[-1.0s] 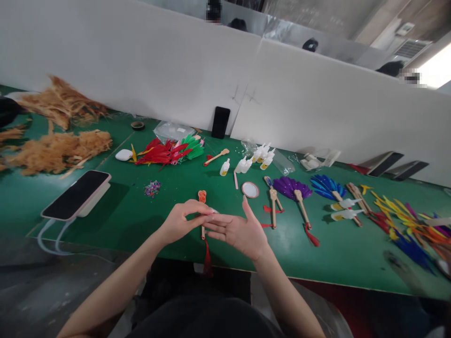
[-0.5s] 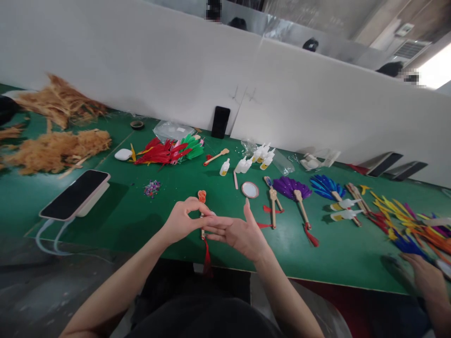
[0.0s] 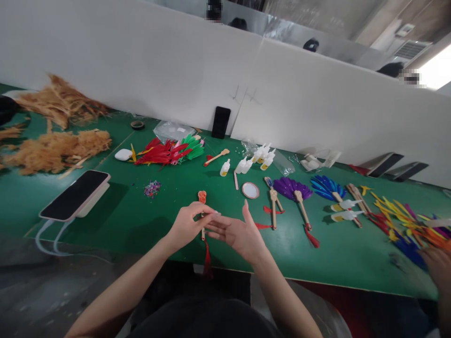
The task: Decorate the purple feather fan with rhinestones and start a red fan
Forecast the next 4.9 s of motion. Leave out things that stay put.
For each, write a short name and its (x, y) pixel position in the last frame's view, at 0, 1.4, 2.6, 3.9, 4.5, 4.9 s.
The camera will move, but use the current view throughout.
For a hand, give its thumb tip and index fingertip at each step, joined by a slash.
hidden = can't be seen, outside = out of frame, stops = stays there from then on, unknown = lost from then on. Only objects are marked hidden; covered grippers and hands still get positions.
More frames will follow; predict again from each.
left hand: (213, 215)/(215, 216) (165, 196)/(165, 193) (199, 201)/(209, 193) (197, 197)/(203, 182) (199, 218)/(209, 202) (201, 206)/(208, 194)
right hand: (245, 202)/(208, 217) (202, 227)/(194, 226) (196, 251)/(189, 228) unknown

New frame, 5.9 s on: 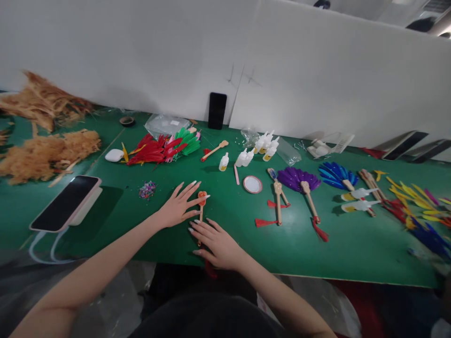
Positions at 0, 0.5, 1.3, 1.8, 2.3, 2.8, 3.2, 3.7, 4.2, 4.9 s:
left hand: (199, 212)/(208, 197) (194, 190)/(197, 172) (220, 298)/(242, 219) (230, 310)/(247, 222) (231, 320)/(248, 229) (243, 331)/(261, 235) (249, 336)/(267, 240) (256, 334)/(274, 254) unknown
right hand: (195, 255)/(189, 231) (200, 250)/(192, 227) (282, 206)/(256, 229) (291, 206)/(264, 233) (294, 207)/(263, 234) (293, 206)/(262, 231) (286, 204)/(260, 230) (285, 202)/(260, 229) (238, 222)/(255, 213) (240, 222)/(263, 217)

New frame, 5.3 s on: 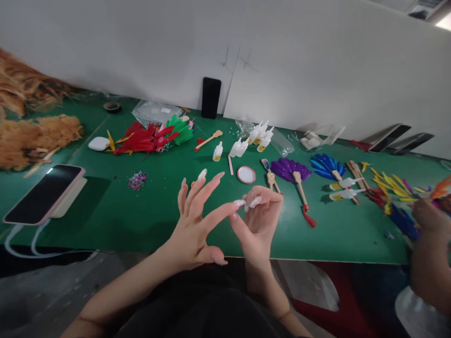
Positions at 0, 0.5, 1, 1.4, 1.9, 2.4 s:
left hand: (226, 263)/(242, 202) (225, 261)/(240, 203) (229, 265)/(244, 206) (222, 256)/(227, 190) (230, 256)/(240, 202) (167, 188)/(223, 175)
right hand: (231, 211)/(256, 207) (230, 210)/(258, 208) (231, 207)/(255, 203) (231, 206)/(252, 202) (233, 207)/(248, 204) (250, 215)/(239, 210)

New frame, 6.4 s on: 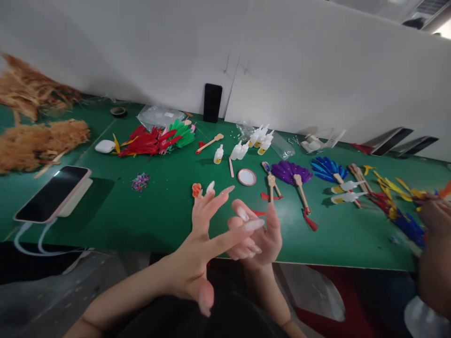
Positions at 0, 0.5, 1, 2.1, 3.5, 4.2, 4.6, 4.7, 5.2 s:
right hand: (268, 200)/(247, 219) (293, 202)/(266, 213) (289, 200)/(258, 212) (285, 197)/(256, 210) (272, 196)/(253, 206) (199, 202)/(190, 227) stops

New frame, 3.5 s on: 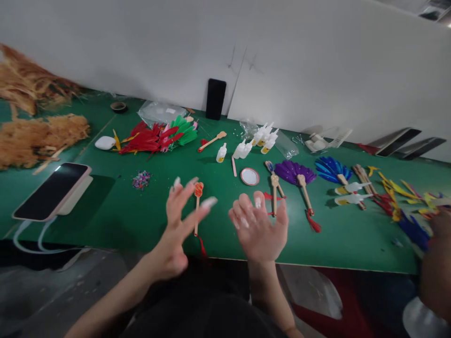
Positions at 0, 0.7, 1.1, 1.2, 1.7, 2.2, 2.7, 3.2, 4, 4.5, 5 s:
left hand: (184, 266)/(205, 206) (189, 203)/(202, 194) (188, 189)/(197, 177) (190, 192)/(200, 180) (195, 192)/(203, 180) (196, 197)/(206, 187) (192, 201)/(202, 188) (195, 195)/(207, 186) (190, 199)/(199, 185) (187, 189)/(198, 179) (186, 221)/(213, 188)
right hand: (279, 198)/(259, 209) (202, 202)/(192, 227) (202, 202)/(194, 226) (203, 202)/(194, 226) (203, 203)/(195, 227) (203, 204)/(195, 228) (202, 205)/(194, 228) (202, 205)/(193, 228) (199, 206)/(192, 227) (199, 206)/(191, 227) (265, 184)/(250, 209)

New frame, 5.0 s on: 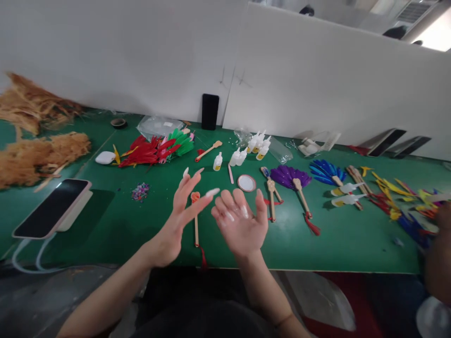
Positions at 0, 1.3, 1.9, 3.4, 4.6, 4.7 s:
left hand: (185, 229)/(209, 196) (242, 287)/(259, 211) (241, 268)/(261, 199) (245, 253)/(267, 185) (244, 249)/(260, 179) (239, 247)/(255, 173)
right hand: (258, 189)/(246, 215) (348, 176)/(293, 185) (322, 165)/(281, 170) (306, 159)/(265, 170) (297, 153)/(258, 169) (296, 152)/(258, 169)

